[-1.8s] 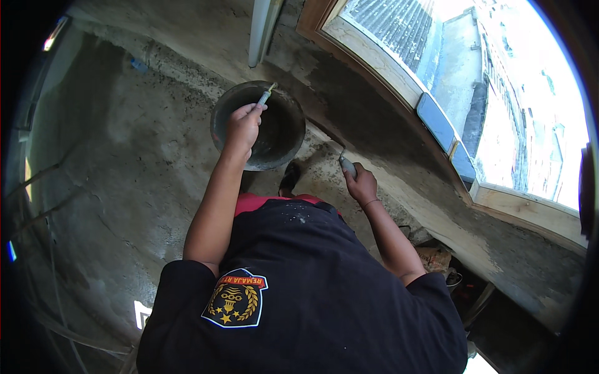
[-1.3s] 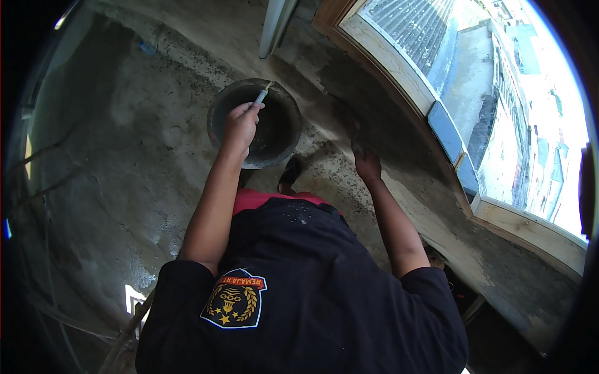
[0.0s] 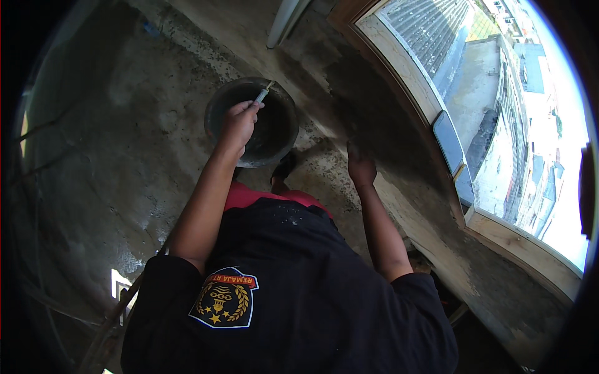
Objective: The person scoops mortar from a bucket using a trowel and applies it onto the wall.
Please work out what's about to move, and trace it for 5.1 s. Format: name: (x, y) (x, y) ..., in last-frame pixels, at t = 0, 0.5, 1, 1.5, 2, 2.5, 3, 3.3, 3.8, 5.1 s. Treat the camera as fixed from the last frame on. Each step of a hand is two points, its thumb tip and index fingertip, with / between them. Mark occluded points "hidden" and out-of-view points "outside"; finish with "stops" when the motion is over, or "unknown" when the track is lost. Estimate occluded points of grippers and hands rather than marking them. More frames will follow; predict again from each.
grey mortar bucket: (257, 123) (246, 118) (235, 117) (219, 103) (205, 99) (212, 98) (212, 91) (220, 99) (243, 99) (275, 112)
metal trowel with grey handle: (347, 127) (347, 130) (353, 134) (283, 116) (240, 107) (220, 114) (255, 110) (289, 129) (304, 128) (336, 140)
left hand: (256, 103)/(264, 106) (240, 103)/(249, 103) (233, 95)/(241, 99) (231, 71)/(237, 77) (225, 63)/(229, 69) (226, 61)/(235, 69) (220, 65)/(227, 73) (229, 66)/(236, 75) (248, 69)/(255, 76) (273, 91)/(281, 94)
right hand: (351, 147)/(357, 152) (349, 151)/(354, 159) (352, 157)/(358, 166) (320, 148)/(325, 135) (275, 116)/(270, 110) (260, 120)/(256, 114) (288, 146)/(298, 136) (313, 166)/(324, 156) (320, 171)/(330, 162) (335, 171)/(341, 175)

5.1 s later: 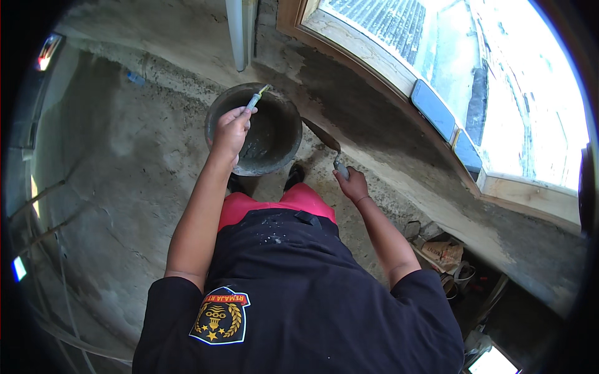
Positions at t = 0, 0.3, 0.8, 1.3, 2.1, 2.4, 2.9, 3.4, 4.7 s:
grey mortar bucket: (256, 130) (255, 133) (251, 141) (245, 142) (245, 147) (241, 150) (221, 152) (208, 160) (222, 137)
metal trowel with grey handle: (330, 142) (338, 131) (343, 121) (341, 123) (339, 137) (348, 126) (344, 116) (341, 114) (286, 159)
left hand: (249, 110)/(258, 112) (244, 120)/(252, 119) (243, 127)/(251, 125) (239, 129)/(248, 127) (235, 136)/(243, 133) (228, 135)/(237, 132) (213, 138)/(223, 135) (201, 144)/(211, 143) (185, 104)/(197, 103)
right hand: (336, 172)/(345, 175) (341, 158)/(348, 163) (346, 146)/(346, 139) (343, 144)/(350, 143) (343, 159)/(346, 153) (348, 144)/(349, 136) (346, 136)/(356, 136) (341, 133)/(354, 137) (313, 184)/(318, 171)

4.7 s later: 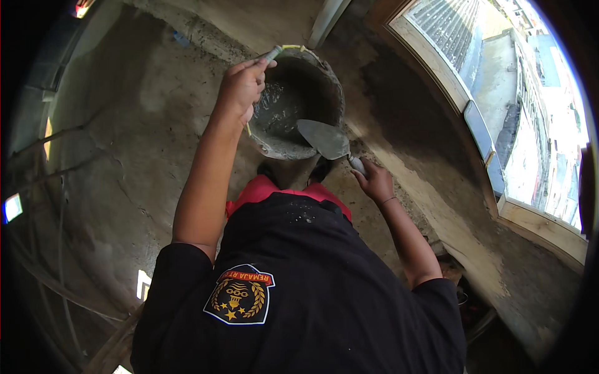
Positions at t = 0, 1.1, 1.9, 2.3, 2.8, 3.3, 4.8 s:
grey mortar bucket: (293, 103) (287, 105) (272, 111) (266, 118) (258, 110) (262, 124) (272, 140)
metal trowel with grey handle: (333, 143) (385, 158) (343, 138) (334, 139) (317, 146) (370, 140) (389, 135)
left hand: (264, 61)/(275, 64) (289, 67)/(299, 75) (267, 54)/(276, 58) (273, 65)/(282, 69) (251, 74)/(262, 74) (254, 98)/(263, 98) (256, 124)/(264, 122)
right hand: (355, 173)/(361, 162) (407, 187)/(413, 174) (384, 158)/(382, 141) (370, 161)/(372, 147) (333, 189)/(338, 188) (370, 175)/(378, 171) (388, 153)/(393, 159)

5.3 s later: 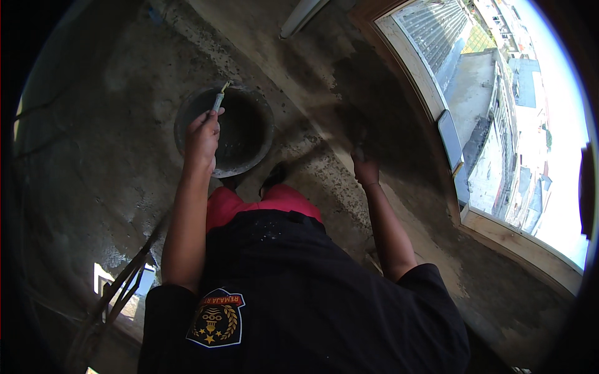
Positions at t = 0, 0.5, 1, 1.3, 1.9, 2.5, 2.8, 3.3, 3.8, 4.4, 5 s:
grey mortar bucket: (226, 132) (230, 132) (219, 130) (217, 136) (226, 136) (219, 139) (225, 136) (240, 135) (248, 139) (254, 139) (240, 139)
metal trowel with grey handle: (357, 134) (359, 139) (286, 133) (256, 133) (237, 148) (245, 143) (288, 151) (291, 150) (294, 154) (305, 158) (347, 140)
left hand: (214, 112)/(223, 110) (221, 111)/(231, 110) (228, 95)/(237, 100) (235, 100)/(242, 102) (241, 104)/(250, 107) (223, 113)/(235, 116) (225, 106)/(236, 108) (244, 105)/(253, 108) (251, 107)/(259, 111) (256, 107)/(265, 112) (233, 117)/(241, 119)
right hand: (352, 153)/(359, 155) (353, 161)/(359, 164) (322, 160)/(329, 148) (298, 142)/(292, 132) (277, 143)/(266, 136) (296, 158)/(286, 141) (321, 182)/(325, 165) (321, 184)/(323, 169) (322, 187)/(327, 173) (318, 193)/(327, 184) (342, 168)/(347, 170)

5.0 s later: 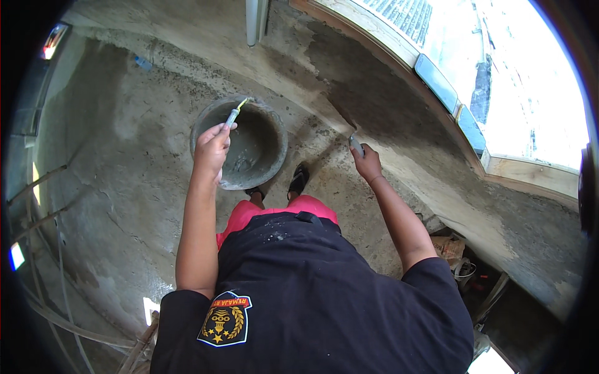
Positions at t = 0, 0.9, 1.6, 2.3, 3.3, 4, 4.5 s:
grey mortar bucket: (241, 143) (242, 144) (234, 152) hidden (226, 146) (234, 150) (245, 147)
metal trowel with grey handle: (349, 121) (350, 106) (352, 105) (346, 111) (292, 123) (251, 157) (286, 122)
left hand: (229, 126)/(237, 126) (228, 133)/(237, 132) (224, 142)/(233, 140) unknown
right hand: (352, 149)/(358, 150) (352, 124)/(357, 132) (355, 124)/(359, 135) (349, 132)/(354, 140) (326, 148)/(332, 141) (281, 152)/(275, 150) (306, 131)/(308, 130)

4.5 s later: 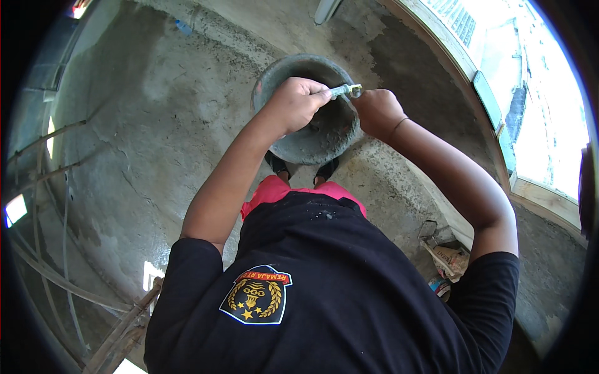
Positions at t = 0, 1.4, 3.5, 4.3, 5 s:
grey mortar bucket: (311, 117) (289, 114) (290, 94) (322, 96) (330, 97)
metal trowel with grey handle: (344, 103) (304, 129) (344, 123) (360, 111) (378, 111)
left hand: (328, 92)/(333, 101) (286, 74)/(296, 79) (297, 63)/(306, 68) (327, 66)/(333, 71) (331, 70)/(337, 74)
right hand: (363, 116)/(365, 116) (331, 126)/(330, 124) (370, 162)/(376, 147) (381, 152)/(385, 139) (391, 152)/(398, 142)

